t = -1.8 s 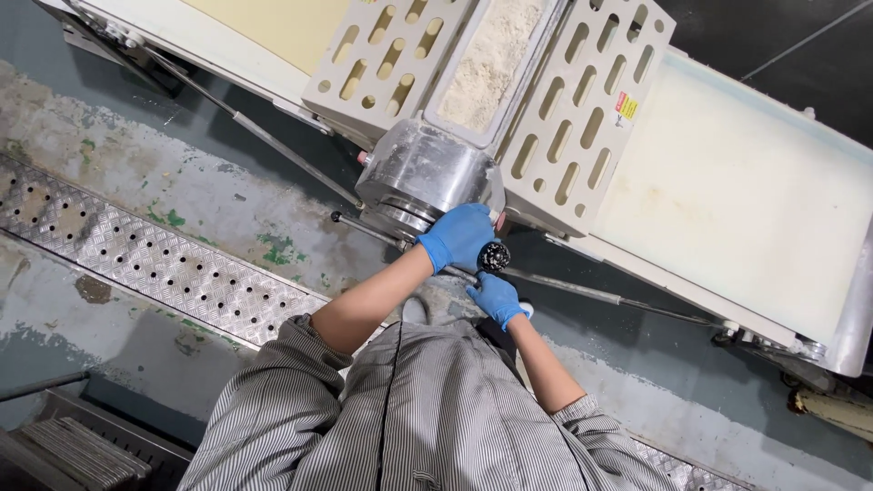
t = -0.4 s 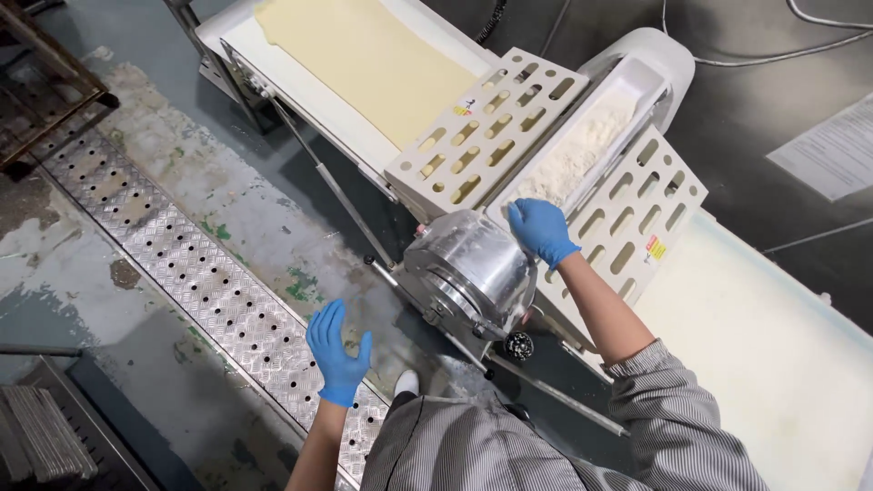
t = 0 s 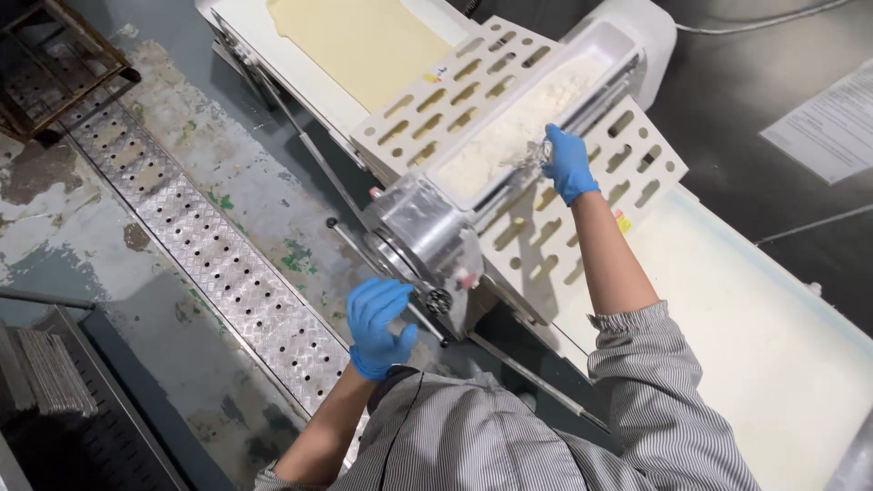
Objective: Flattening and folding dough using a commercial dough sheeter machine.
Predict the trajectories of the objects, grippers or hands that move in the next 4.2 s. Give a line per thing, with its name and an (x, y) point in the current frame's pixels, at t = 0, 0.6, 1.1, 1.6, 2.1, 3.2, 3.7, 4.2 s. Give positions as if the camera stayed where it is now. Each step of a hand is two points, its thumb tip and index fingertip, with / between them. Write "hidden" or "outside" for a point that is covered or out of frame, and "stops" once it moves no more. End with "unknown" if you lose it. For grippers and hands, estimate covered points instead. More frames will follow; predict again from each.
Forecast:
pale yellow dough sheet: (362, 48) (362, 48) (362, 48) (362, 48) (747, 343) (766, 336) (742, 338) (742, 338)
metal control lever with black ball ends: (406, 303) (406, 303) (406, 303) (406, 303) (406, 303) (414, 332) (411, 329) (421, 323)
left hand: (419, 323)/(409, 295) (609, 344)/(598, 310) (616, 380)/(620, 365) (551, 355)/(557, 338) (451, 362)/(454, 356) (438, 323)/(440, 333) (432, 331)/(432, 336) (417, 343)/(409, 337)
right hand: (551, 127)/(550, 145) (844, 447)/(845, 475) outside (798, 368)/(801, 366) (736, 351)/(785, 362) (614, 322)/(639, 294) (603, 206)/(615, 194) (617, 157)/(625, 157)

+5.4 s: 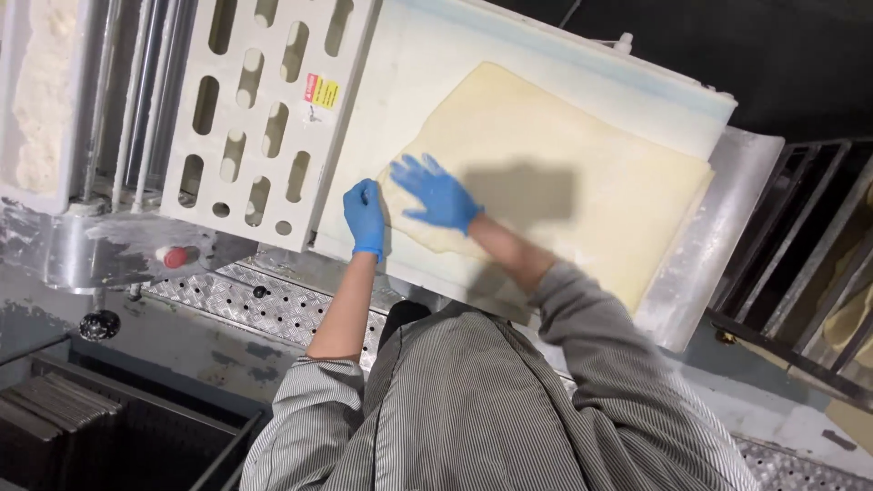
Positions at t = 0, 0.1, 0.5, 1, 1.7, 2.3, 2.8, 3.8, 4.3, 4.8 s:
pale yellow dough sheet: (546, 184) (546, 188) (533, 182) (548, 189) (550, 220) (503, 199) (523, 201) (537, 202) (527, 180) (596, 202)
metal control lever with black ball ends: (235, 281) (235, 281) (235, 281) (235, 281) (224, 288) (218, 293) (218, 293) (210, 284) (233, 282) (233, 282)
left hand: (377, 188)/(372, 186) (389, 190)/(372, 182) (430, 210)/(407, 187) (502, 242)/(495, 212) (246, 275)/(242, 289) (364, 237)/(375, 237) (498, 249)/(483, 210) (245, 284)/(218, 294) (419, 191)/(412, 168) (614, 168)/(642, 158)
right hand: (408, 210)/(400, 167) (436, 134)/(432, 89) (420, 129)/(408, 102) (482, 149)/(493, 140) (507, 205)/(521, 204) (454, 152)/(457, 140) (492, 158)/(496, 143) (581, 213)/(584, 204) (620, 208)/(628, 205) (617, 206)/(617, 205)

